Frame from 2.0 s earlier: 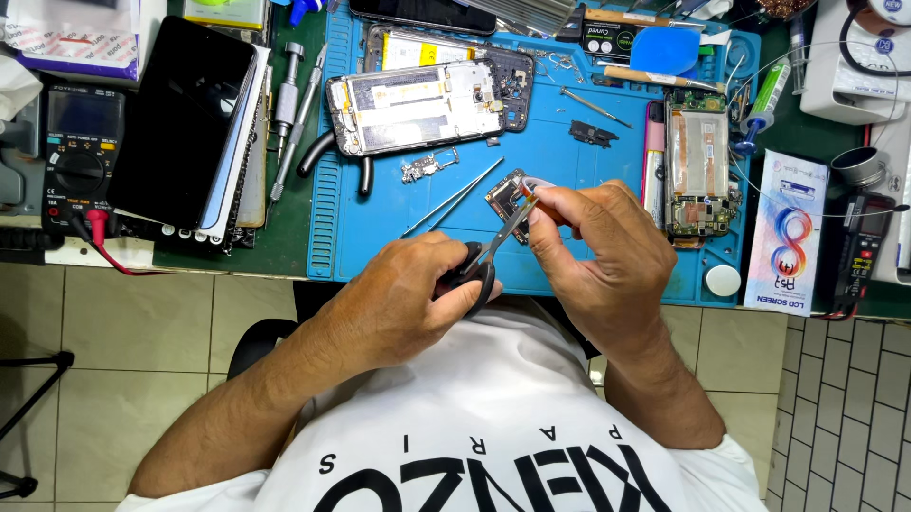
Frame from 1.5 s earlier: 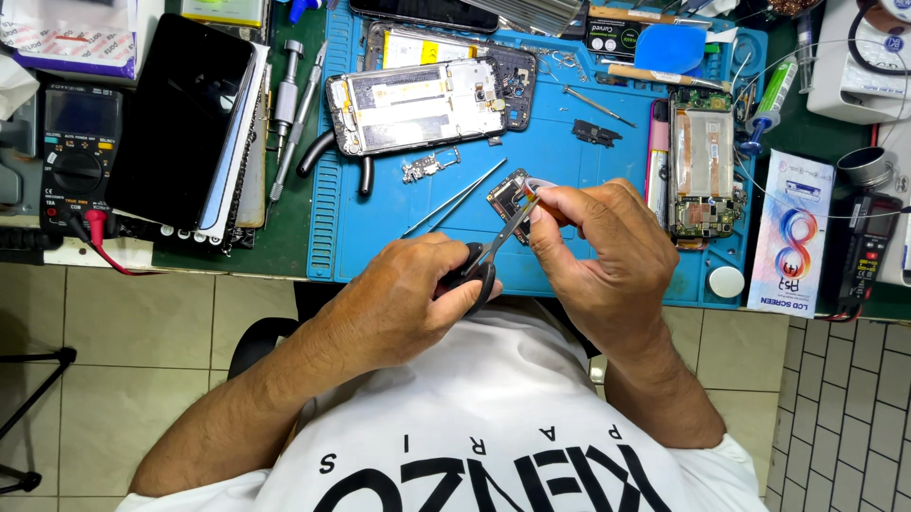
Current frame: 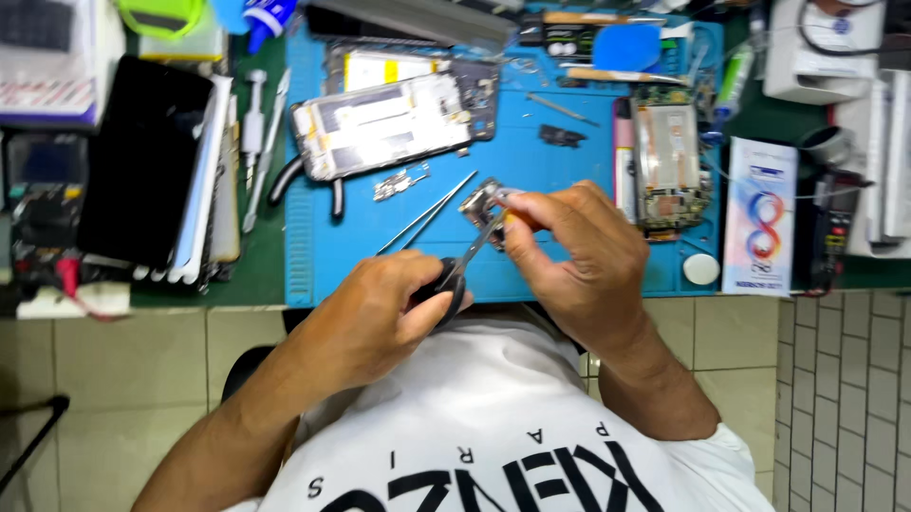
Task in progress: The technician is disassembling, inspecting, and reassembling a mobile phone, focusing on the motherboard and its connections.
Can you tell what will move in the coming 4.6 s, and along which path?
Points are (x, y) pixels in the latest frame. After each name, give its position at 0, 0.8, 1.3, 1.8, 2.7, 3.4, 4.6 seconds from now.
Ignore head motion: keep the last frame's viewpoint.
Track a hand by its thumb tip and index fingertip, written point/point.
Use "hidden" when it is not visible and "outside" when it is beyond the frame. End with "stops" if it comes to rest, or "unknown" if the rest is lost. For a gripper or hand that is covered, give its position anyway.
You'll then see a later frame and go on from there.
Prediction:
black-handled scissors: (461, 266) (458, 238) (469, 257) (451, 282) (376, 288) (368, 286) (373, 280)
metal tweezers: (431, 210) (431, 210) (431, 210) (431, 210) (458, 220) (519, 149) (498, 150)
thin roll of amber tape: (511, 201) (536, 201) hidden hidden hidden hidden hidden
left hand: (463, 301)/(419, 317) (467, 276)/(437, 299) (476, 290)/(446, 314) (455, 315)/(416, 333) (371, 324)/(386, 358) (345, 321)/(367, 368) (355, 312)/(372, 360)
right hand: (508, 208)/(505, 201) (538, 201)/(531, 204) outside/(898, 20) unknown

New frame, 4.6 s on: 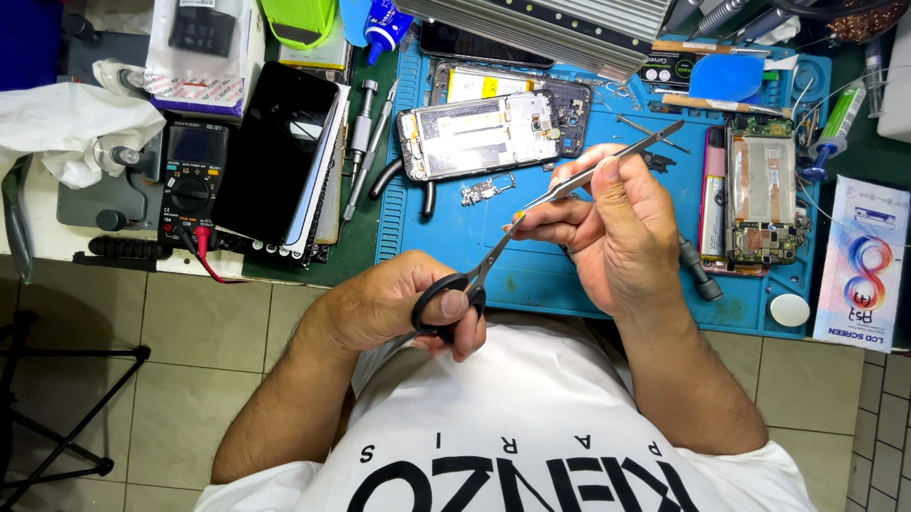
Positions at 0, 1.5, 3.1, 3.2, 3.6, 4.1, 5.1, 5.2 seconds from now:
black-handled scissors: (475, 276) (487, 302) hidden hidden hidden hidden hidden hidden
metal tweezers: (601, 168) (606, 169) (691, 232) (685, 232) (675, 225) stops
left hand: (463, 301)/(461, 350) (492, 334)/(441, 345) unknown
right hand: (604, 163)/(581, 174) (601, 167)/(582, 176) (660, 235)/(653, 234) (655, 235)/(648, 234) (645, 231)/(639, 232) stops

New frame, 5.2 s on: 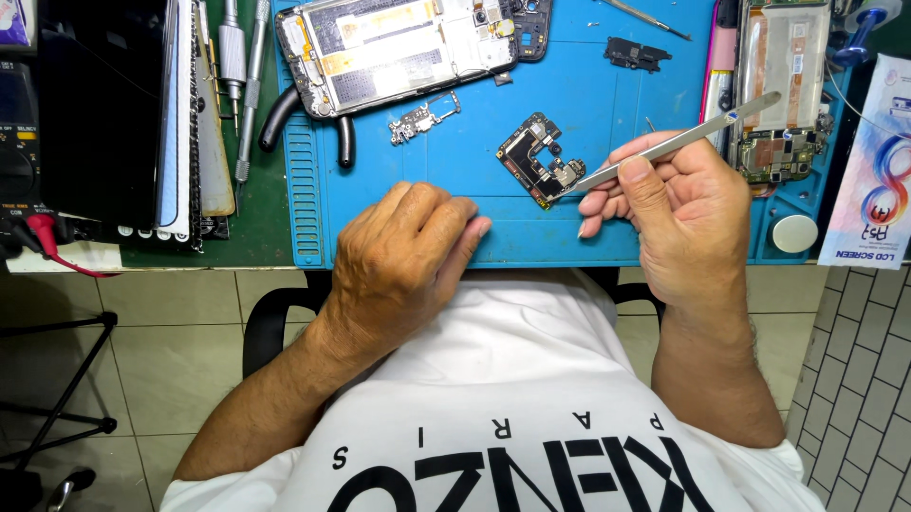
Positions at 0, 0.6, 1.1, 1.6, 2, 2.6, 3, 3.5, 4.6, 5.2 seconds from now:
metal tweezers: (669, 146) (673, 146) (676, 146) (675, 146) (675, 144) (672, 144) (674, 144) (677, 146) (698, 153) (656, 193)
left hand: (481, 211)/(462, 222) (505, 224)/(526, 208) (502, 215)/(526, 192) (502, 215)/(522, 192) (499, 215)/(522, 194) (522, 230)/(536, 202) (523, 222)/(539, 202) (552, 250)/(540, 203) (566, 262)/(546, 197) (566, 267)/(547, 203)
right hand: (626, 157)/(619, 158) (626, 156)/(617, 158) (629, 157)/(621, 158) (628, 156)/(618, 159) (627, 155)/(617, 158) (626, 155)/(618, 158) (625, 155)/(617, 158) (628, 156)/(617, 158) (663, 160)/(637, 169) (641, 186)/(648, 232)

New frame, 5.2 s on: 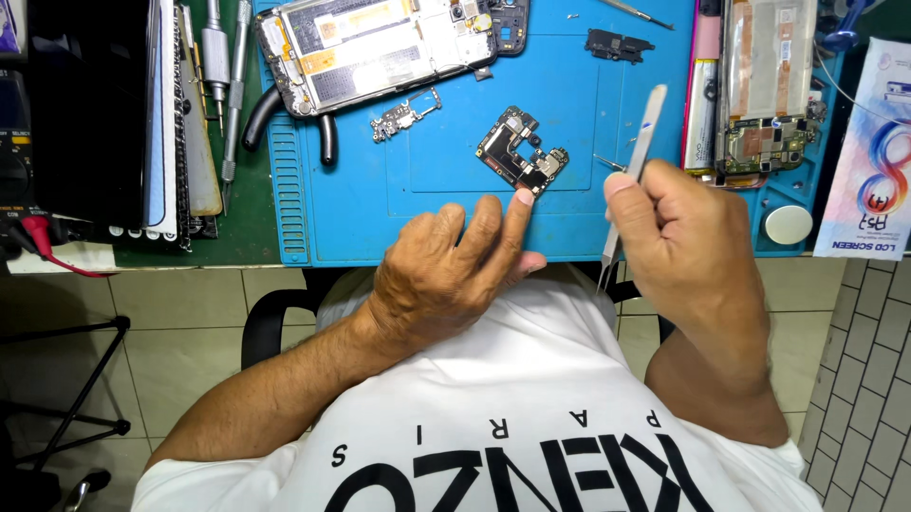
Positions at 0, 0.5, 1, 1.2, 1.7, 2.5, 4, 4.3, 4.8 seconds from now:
black-handled scissors: hidden hidden outside outside outside outside (456, 162) (458, 146) (473, 127)
metal tweezers: (631, 182) (591, 281) stops
phone motherboard: (521, 152) (521, 152) (519, 151) (521, 152) (515, 146) (565, 87) (637, 156) (605, 183) (582, 175)
left hand: (546, 260)/(525, 196) (485, 251)/(468, 218) (189, 147)/(169, 130) (166, 101)/(171, 104) (161, 66)/(164, 70) (382, 109)/(367, 116) (477, 224)/(529, 223) (480, 200)/(544, 198) (505, 174)/(557, 159)
right hand: (622, 177)/(632, 224) (575, 175)/(630, 193) (525, 177)/(554, 112) (521, 179)/(546, 124) (519, 167)/(538, 129) (564, 119)/(597, 37) (609, 135)/(627, 124) (593, 161)/(610, 149) (611, 141)/(626, 85)

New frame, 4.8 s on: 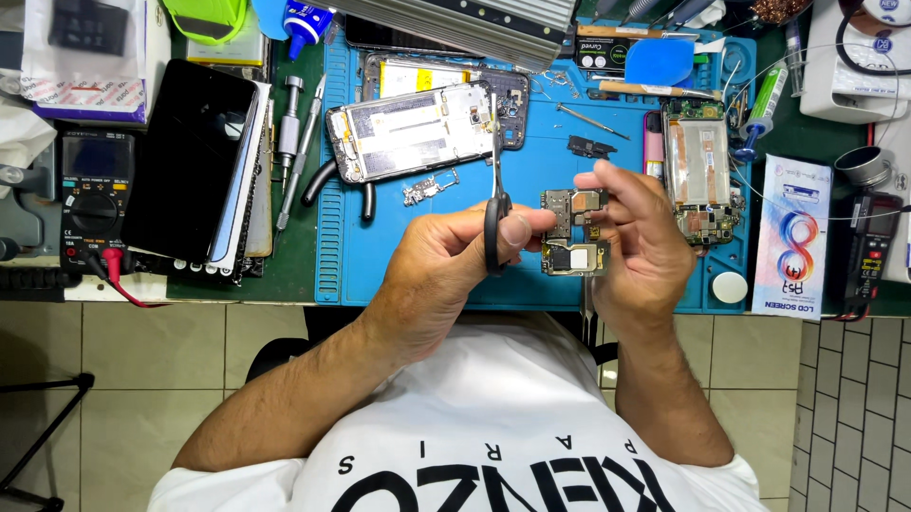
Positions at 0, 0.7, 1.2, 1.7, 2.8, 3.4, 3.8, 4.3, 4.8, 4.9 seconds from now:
black-handled scissors: (497, 196) (506, 217) (486, 267) (481, 264) (475, 274) (474, 275) stops
phone motherboard: (572, 233) (575, 217) (587, 208) (580, 205) (579, 215) stops
left hand: (522, 226)/(554, 222) (527, 255)/(533, 255) (477, 300)/(434, 301) (477, 299)/(431, 302) (463, 302)/(467, 327) (467, 307)/(467, 333) (466, 306)/(464, 336) (471, 307)/(452, 340) stops
right hand: (591, 213)/(600, 176) (565, 226)/(562, 209) (560, 221)/(560, 188) (551, 226)/(547, 192) (550, 235)/(545, 201) stops

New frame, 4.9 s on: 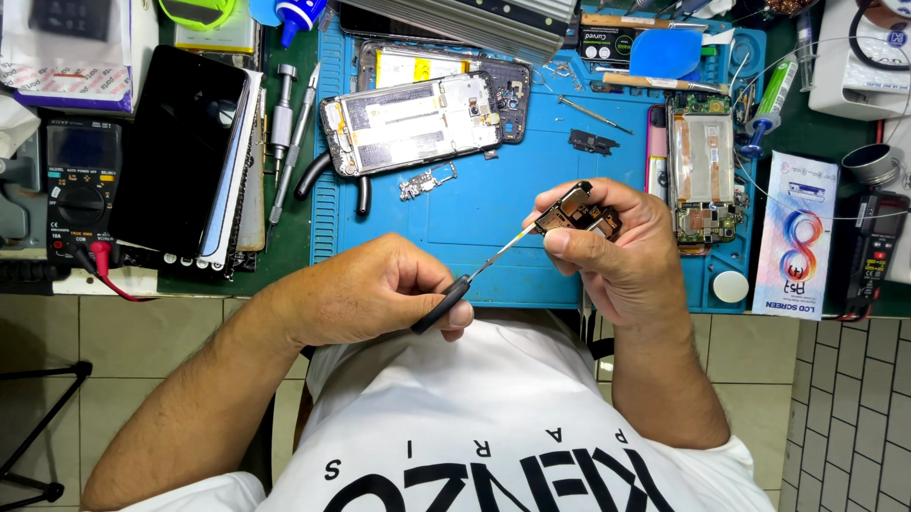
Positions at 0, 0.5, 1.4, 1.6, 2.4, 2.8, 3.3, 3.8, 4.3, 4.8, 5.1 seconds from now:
black-handled scissors: (468, 280) (460, 269) (476, 304) (477, 306) (474, 303) (480, 296) (477, 298) (478, 298) (476, 297) (471, 298) (467, 300)
phone motherboard: (578, 213) (571, 205) (577, 251) (571, 256) (566, 258) (563, 257) (562, 260) (562, 261) stops
left hand: (467, 307)/(454, 339) (466, 300)/(455, 332) (480, 336)/(451, 369) (478, 331)/(444, 366) (470, 327)/(442, 363) (474, 336)/(470, 355) (475, 335)/(432, 351) (470, 333)/(430, 348) (467, 331)/(429, 346) (463, 331)/(414, 345) (459, 329)/(456, 357)
right hand: (550, 237)/(543, 198) (545, 226)/(539, 189) (562, 247)/(572, 234) (559, 250)/(567, 237) (556, 250)/(559, 243) (560, 249)/(559, 242) (558, 255)/(562, 245) (559, 254)/(563, 247) (559, 254)/(562, 247) (556, 256)/(556, 251) (554, 261)/(557, 252)

